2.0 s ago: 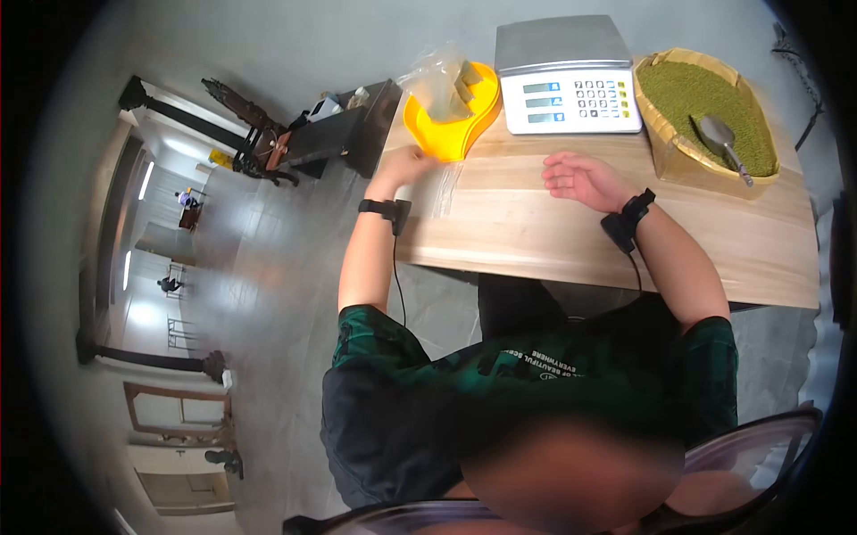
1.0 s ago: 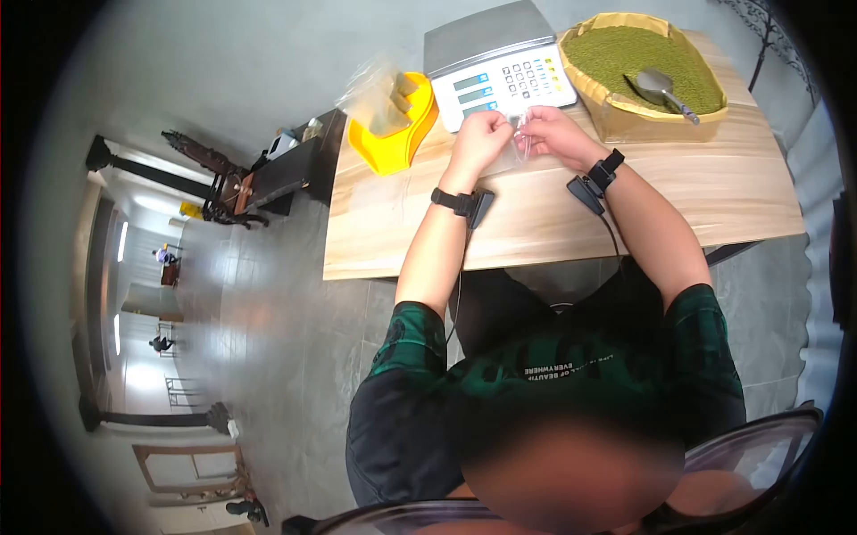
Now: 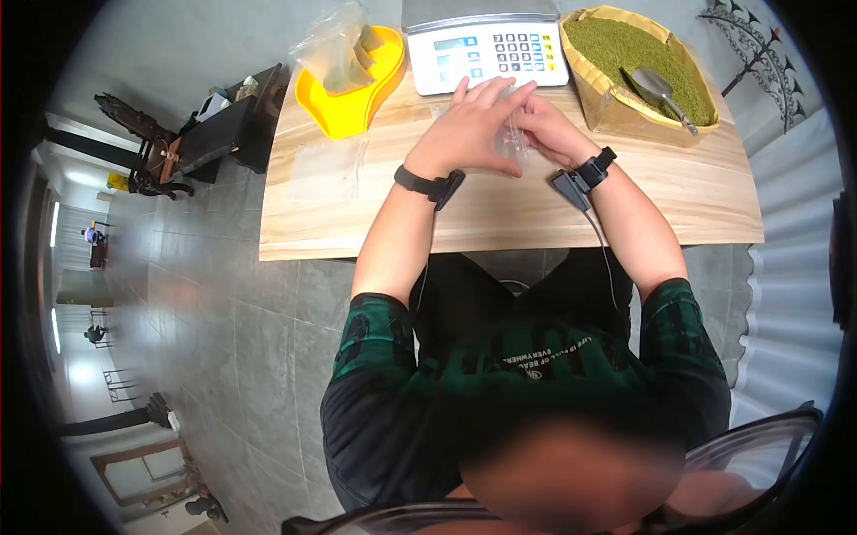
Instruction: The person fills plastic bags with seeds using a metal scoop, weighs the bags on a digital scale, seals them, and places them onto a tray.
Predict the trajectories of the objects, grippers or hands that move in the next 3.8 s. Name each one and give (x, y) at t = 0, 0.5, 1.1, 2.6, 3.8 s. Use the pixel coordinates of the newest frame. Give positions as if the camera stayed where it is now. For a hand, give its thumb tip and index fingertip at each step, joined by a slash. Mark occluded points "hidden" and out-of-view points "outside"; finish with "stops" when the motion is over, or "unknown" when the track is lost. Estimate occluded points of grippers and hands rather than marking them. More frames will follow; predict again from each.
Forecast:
clear plastic zip bag: (503, 139) (506, 135) (503, 118) stops
metal scoop: (655, 90) (655, 90) (655, 90) (673, 98) (654, 71)
left hand: (516, 168)/(531, 85) (517, 155)/(532, 82) (513, 146)/(523, 73) (515, 149)/(517, 73) (513, 149)/(510, 68)
right hand: (507, 117)/(492, 101) (509, 117)/(501, 109) (587, 80)/(600, 79) (685, 110)/(692, 110) (676, 119)/(673, 120)

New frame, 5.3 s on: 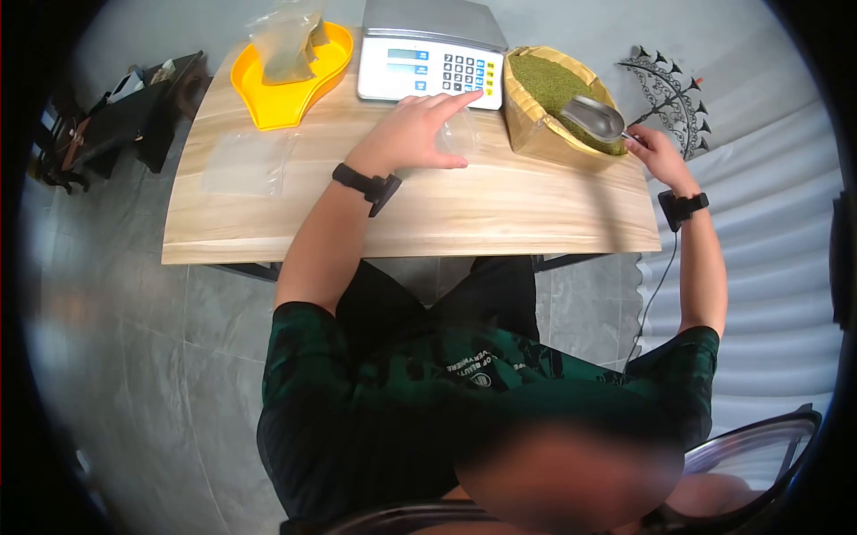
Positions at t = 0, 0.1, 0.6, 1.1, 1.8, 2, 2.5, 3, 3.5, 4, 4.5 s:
metal scoop: (596, 120) (608, 131) (564, 115) (605, 110) (585, 113) (528, 129) (486, 133) (562, 122) (574, 116) (583, 111) (611, 110)
right hand: (625, 142)/(625, 139) (633, 144)/(636, 140) (579, 127)/(584, 126) (614, 137)/(617, 139) (602, 150)/(598, 151) (562, 164)/(557, 161) (531, 142)/(534, 136) (598, 146)/(598, 142) (590, 128)/(595, 127) (589, 123)/(595, 129) (616, 138)/(615, 142)

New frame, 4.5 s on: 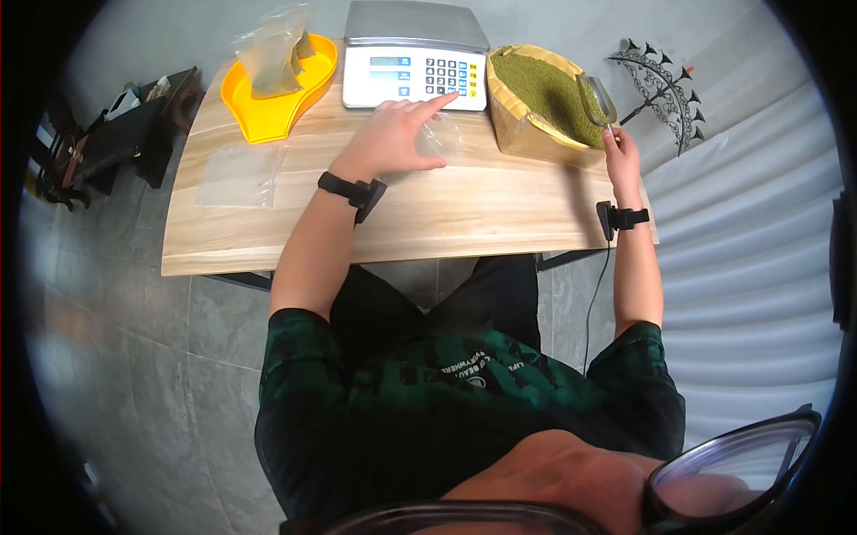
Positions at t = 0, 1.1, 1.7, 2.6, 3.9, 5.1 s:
metal scoop: (597, 103) (468, 137) (502, 122) (559, 104) (545, 120) (482, 135)
right hand: (603, 131)/(603, 135) (512, 146)/(515, 136) (545, 139)/(546, 135) (568, 112)/(575, 117) (564, 159)/(559, 154) (531, 146)/(529, 141)

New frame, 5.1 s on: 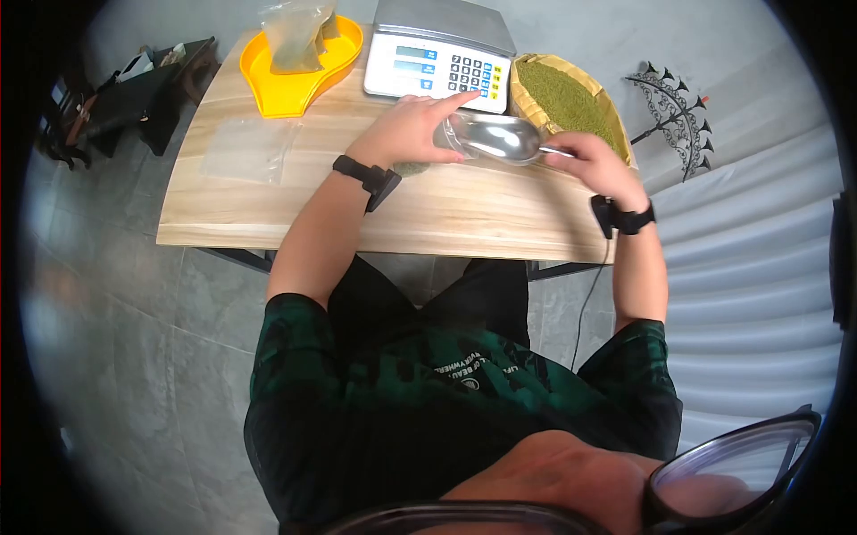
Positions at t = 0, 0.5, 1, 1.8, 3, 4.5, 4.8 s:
metal scoop: (503, 138) (576, 130) (570, 123) (612, 128) (485, 139) (585, 134) (585, 134)
right hand: (550, 155)/(548, 150) (592, 142)/(596, 144) (575, 128)/(579, 132) (614, 158)/(612, 159) (528, 152)/(531, 144) (453, 181)/(454, 167) (496, 123)/(496, 126)

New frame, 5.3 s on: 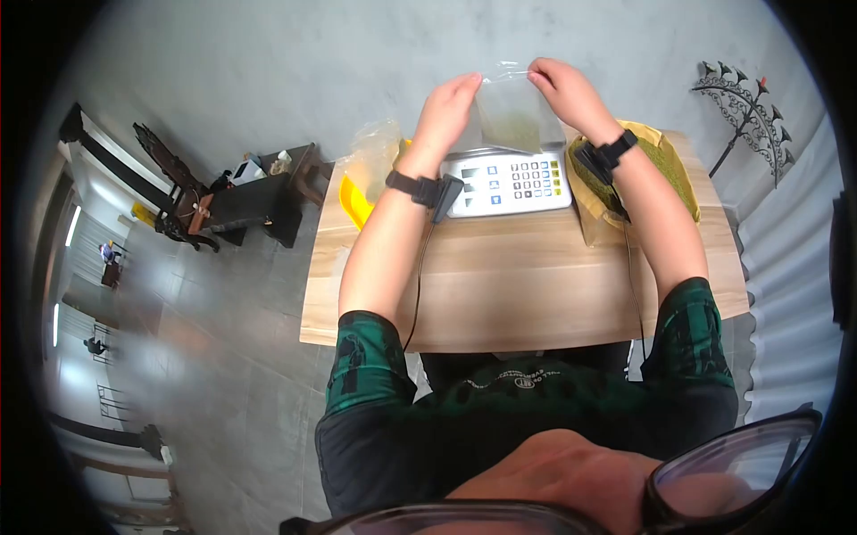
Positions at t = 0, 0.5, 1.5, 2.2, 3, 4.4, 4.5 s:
clear plastic zip bag: (509, 110) (485, 99) stops
left hand: (475, 77)/(478, 83) (461, 75)/(460, 78) (516, 220)/(520, 238) (513, 225)/(520, 238) stops
right hand: (532, 77)/(534, 77) (500, 68)/(500, 68) (515, 221)/(497, 225) stops

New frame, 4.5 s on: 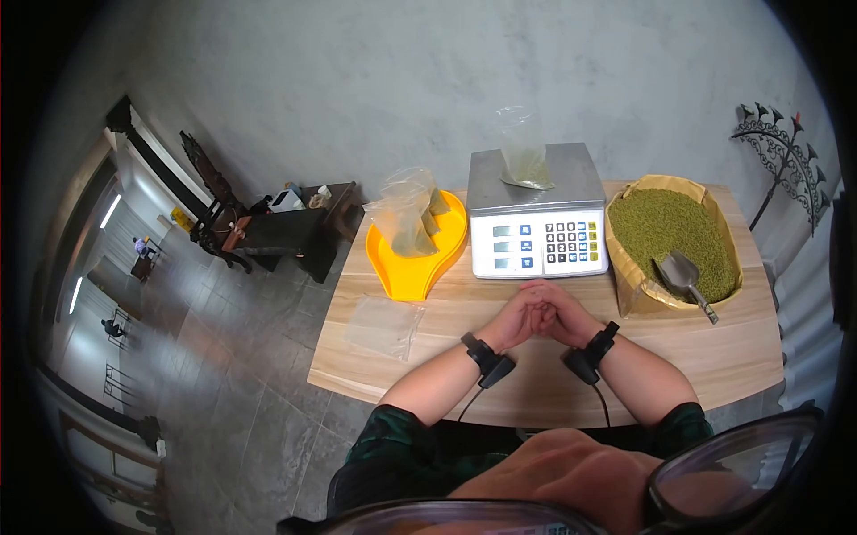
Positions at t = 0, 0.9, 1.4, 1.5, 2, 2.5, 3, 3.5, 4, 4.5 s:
clear plastic zip bag: (522, 154) (522, 154) (522, 154) (522, 154) (522, 154) (522, 154) (522, 154) (488, 167) (387, 253) (384, 250)
left hand: (539, 291)/(550, 306) (540, 291)/(550, 306) (539, 291)/(550, 307) (539, 291)/(550, 307) (540, 289)/(554, 297) (542, 284)/(553, 303) (483, 139)/(483, 118) (451, 153)/(447, 150) (357, 234)/(357, 236) (363, 252)/(359, 249)
right hand: (538, 288)/(525, 289) (538, 291)/(524, 288) (537, 291)/(524, 289) (538, 291)/(524, 289) (538, 289)/(525, 288) (543, 283)/(527, 291) (540, 152)/(539, 115) (508, 143)/(510, 139) (401, 227)/(404, 224) (419, 241)/(414, 222)

